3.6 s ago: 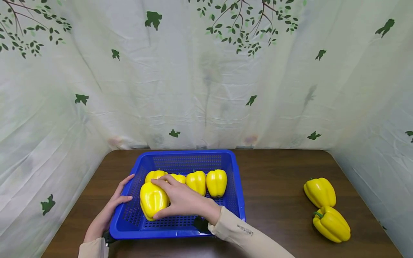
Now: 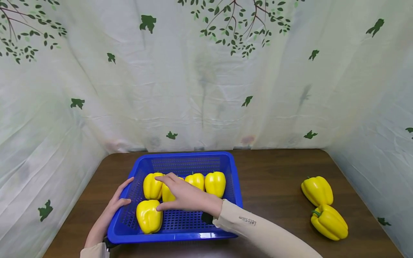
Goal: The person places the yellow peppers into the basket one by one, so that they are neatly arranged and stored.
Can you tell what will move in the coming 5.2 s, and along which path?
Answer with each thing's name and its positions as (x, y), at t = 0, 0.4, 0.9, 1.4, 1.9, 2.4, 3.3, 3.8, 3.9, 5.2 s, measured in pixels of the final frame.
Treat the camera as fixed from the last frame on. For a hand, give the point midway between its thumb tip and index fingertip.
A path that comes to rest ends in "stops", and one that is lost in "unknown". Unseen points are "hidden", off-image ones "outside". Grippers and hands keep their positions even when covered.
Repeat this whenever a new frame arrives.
right hand: (150, 192) (169, 183) (196, 172) (221, 170) (244, 170) (264, 174) (299, 179) (315, 181) (317, 182) (312, 184)

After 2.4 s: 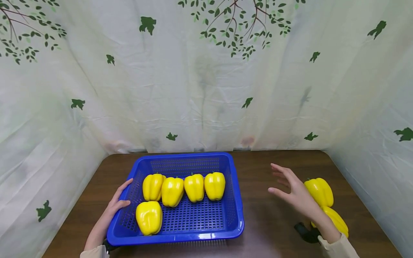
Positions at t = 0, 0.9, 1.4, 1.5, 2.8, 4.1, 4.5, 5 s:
yellow bell pepper: (320, 192) (320, 192) (320, 192) (320, 192) (314, 189) (311, 188) (307, 179) (295, 177)
right hand: (264, 176) (299, 181) (315, 183) (317, 184) (312, 186) (307, 186) (305, 177) (293, 174)

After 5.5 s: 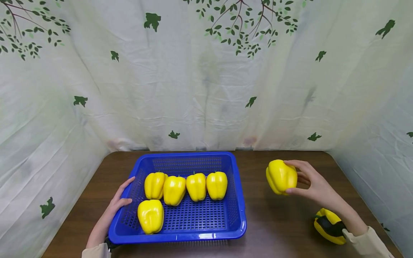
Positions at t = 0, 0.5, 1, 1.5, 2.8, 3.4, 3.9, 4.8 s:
yellow bell pepper: (281, 177) (262, 179) (243, 182) (222, 185) (180, 204) (175, 209) (173, 211) (171, 213)
right hand: (280, 175) (260, 177) (241, 180) (218, 183) (173, 202) (167, 206) (165, 209) (163, 211)

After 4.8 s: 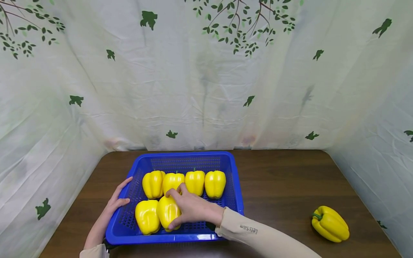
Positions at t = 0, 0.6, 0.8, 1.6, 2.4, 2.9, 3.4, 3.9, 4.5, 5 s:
right hand: (161, 211) (162, 212) (163, 212) (171, 197) (193, 185) (211, 181) (229, 181) (247, 180) (269, 184) (288, 189)

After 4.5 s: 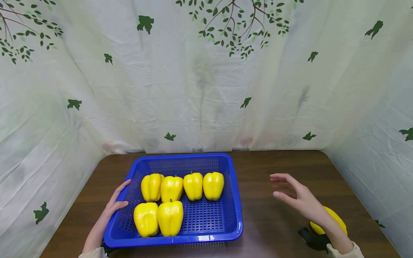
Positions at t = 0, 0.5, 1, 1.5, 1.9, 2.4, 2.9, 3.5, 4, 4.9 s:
yellow bell pepper: (332, 221) (332, 221) (332, 221) (332, 221) (327, 224) (319, 223) (316, 224) (316, 224) (314, 225) (306, 214)
right hand: (266, 184) (285, 189) (303, 196) (316, 207) (319, 212) (310, 211) (309, 212) (312, 219) (313, 221) (303, 212)

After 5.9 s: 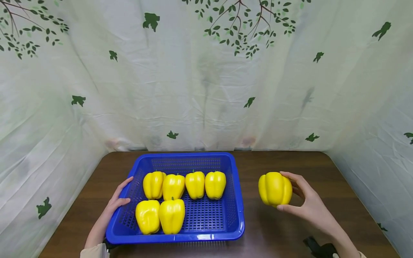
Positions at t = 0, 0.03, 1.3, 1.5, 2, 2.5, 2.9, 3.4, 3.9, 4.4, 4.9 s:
yellow bell pepper: (275, 189) (274, 189) (219, 188) (214, 190) (202, 197) (198, 204) (197, 210) (198, 212) (197, 217) stops
right hand: (273, 187) (271, 187) (215, 187) (210, 189) (198, 195) (191, 201) (191, 207) (192, 210) (191, 214) (191, 213) (193, 204)

